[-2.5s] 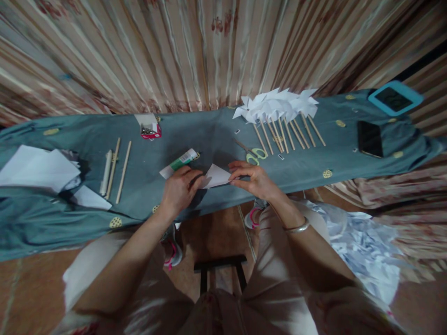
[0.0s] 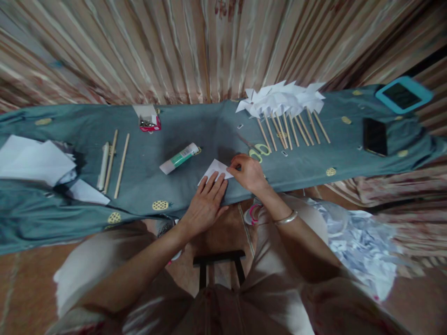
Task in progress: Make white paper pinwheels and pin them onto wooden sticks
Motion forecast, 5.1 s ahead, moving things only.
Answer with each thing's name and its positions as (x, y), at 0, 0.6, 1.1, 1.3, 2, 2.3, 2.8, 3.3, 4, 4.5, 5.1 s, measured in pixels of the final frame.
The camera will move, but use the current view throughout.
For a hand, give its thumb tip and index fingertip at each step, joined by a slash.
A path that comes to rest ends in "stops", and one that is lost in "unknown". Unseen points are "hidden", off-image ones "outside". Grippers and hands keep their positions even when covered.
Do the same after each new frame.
white paper square: (217, 170) (216, 171) (217, 171) (217, 171) (217, 171) (217, 172) (217, 172) (216, 171) (208, 172) (206, 173) (212, 171)
left hand: (226, 205)/(227, 182) (225, 205)/(227, 183) (224, 203)/(227, 182) (223, 203)/(227, 181) (213, 207)/(218, 185) (207, 210)/(211, 188) (205, 211)/(204, 189) (206, 209)/(204, 189) (198, 179)/(189, 162) (203, 174)/(190, 151) (204, 171)/(206, 165)
right hand: (228, 168)/(230, 172) (228, 169)/(230, 171) (228, 173)/(231, 170) (228, 174)/(231, 170) (234, 174)/(232, 171) (240, 173)/(233, 170) (244, 173)/(234, 170) (232, 164)/(229, 166) (226, 168)/(218, 168) (226, 170)/(215, 169) (232, 179)/(221, 174)

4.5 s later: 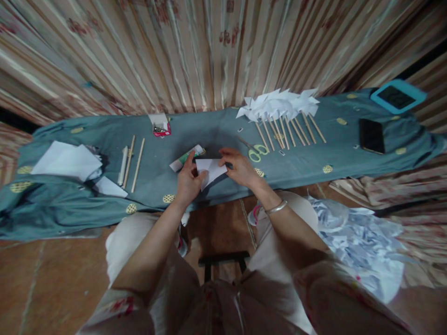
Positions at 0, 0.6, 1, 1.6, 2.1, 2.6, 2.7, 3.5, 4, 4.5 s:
white paper square: (210, 171) (215, 169) (217, 169) (220, 173) (223, 174) (222, 176) (222, 175) (221, 170) stops
left hand: (207, 172)/(196, 152) (208, 169)/(210, 164) (207, 175)/(213, 164) (210, 178)/(215, 175) (214, 182)/(223, 182) (218, 187)/(224, 184) (218, 188)/(225, 185) (218, 177)/(219, 178) (213, 174)/(215, 176) (213, 172)/(215, 176)
right hand: (228, 168)/(217, 167) (233, 176)/(223, 172) (230, 176)/(222, 176) (234, 177)/(226, 175) (234, 179)/(225, 174) (232, 183)/(226, 180) (232, 184)/(225, 180) (229, 177)/(226, 179) (228, 173)/(226, 176) (228, 171)/(227, 174)

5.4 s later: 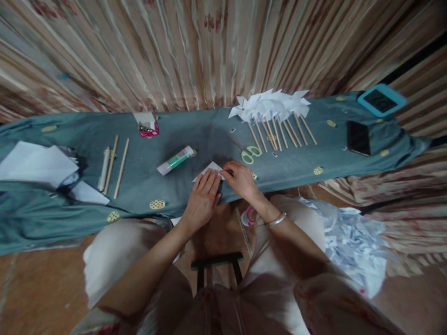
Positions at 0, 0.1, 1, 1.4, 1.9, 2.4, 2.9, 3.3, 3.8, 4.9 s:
left hand: (218, 193)/(221, 177) (219, 193)/(221, 177) (220, 194)/(220, 177) (221, 194)/(220, 177) (221, 194)/(221, 176) (222, 195)/(220, 177) (222, 197)/(219, 177) (214, 198)/(212, 178) (206, 199)/(202, 180) (199, 197)/(193, 179)
right hand: (221, 171)/(222, 175) (221, 171)/(222, 175) (221, 170)/(222, 174) (222, 170)/(222, 174) (222, 169)/(222, 174) (222, 173)/(220, 170) (222, 176)/(220, 169) (228, 175)/(224, 169) (233, 176)/(227, 169) (228, 175)/(224, 174)

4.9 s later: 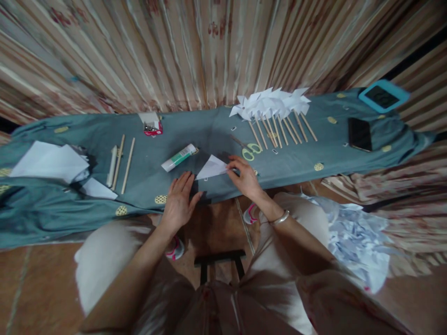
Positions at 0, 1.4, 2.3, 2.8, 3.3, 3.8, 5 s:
white paper square: (212, 168) (205, 157) (194, 147) stops
green-handled scissors: (247, 149) (240, 149) (217, 176) stops
left hand: (201, 192)/(195, 176) (197, 160)/(198, 164) (186, 147)/(187, 151) (186, 149)/(187, 153) (188, 148)/(188, 154) stops
right hand: (229, 171)/(225, 170) (247, 154)/(244, 149) (216, 181)/(209, 184) (213, 182)/(208, 183) (212, 182)/(207, 183) (212, 185)/(208, 185) (211, 186)/(209, 186)

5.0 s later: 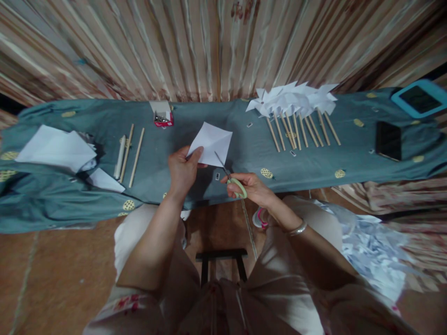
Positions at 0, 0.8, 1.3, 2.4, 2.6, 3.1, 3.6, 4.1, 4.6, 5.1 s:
white paper square: (211, 144) (212, 146) (213, 146) (214, 147) (214, 147) (213, 146) (204, 141) (213, 149) (221, 166) (224, 177)
green-handled scissors: (230, 177) (230, 176) (230, 176) (230, 177) (230, 177) (230, 177) (234, 177) (255, 155) (250, 153) (248, 160)
left hand: (204, 146)/(202, 151) (206, 148)/(204, 154) (207, 148)/(205, 154) (206, 150)/(206, 154) (207, 150)/(206, 155) (206, 149)/(205, 154) (198, 145)/(197, 147) (207, 153)/(205, 154) (216, 168)/(212, 170) (221, 181)/(211, 182)
right hand: (226, 188)/(222, 186) (226, 186)/(222, 184) (227, 185)/(223, 185) (226, 187)/(224, 185) (226, 187)/(223, 185) (227, 187)/(224, 186) (232, 186)/(226, 187) (250, 161)/(244, 161) (239, 164)/(241, 156) (244, 172)/(240, 162)

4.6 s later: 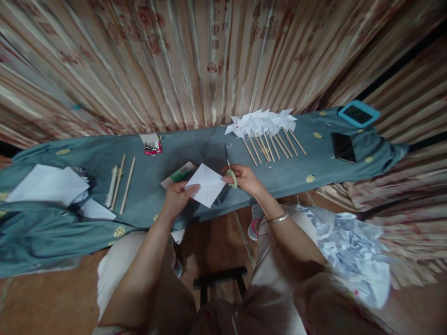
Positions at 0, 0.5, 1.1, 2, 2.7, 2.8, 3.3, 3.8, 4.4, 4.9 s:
white paper square: (206, 184) (209, 194) (219, 170) (199, 152) (197, 156) (197, 157) (184, 151) (187, 152) stops
green-handled scissors: (230, 170) (229, 177) (245, 166) (214, 164) (216, 170) (216, 170) (211, 189) stops
left hand: (202, 186)/(199, 188) (206, 197)/(199, 199) (196, 184)/(195, 188) (207, 170)/(204, 167) (205, 169)/(202, 170) (205, 168)/(201, 169) (193, 160)/(191, 163) (197, 162)/(193, 165) stops
right hand: (221, 182)/(223, 173) (226, 188)/(223, 179) (236, 173)/(237, 166) (203, 170)/(209, 167) (204, 176)/(213, 171) (203, 178)/(212, 172) (202, 197)/(204, 195) stops

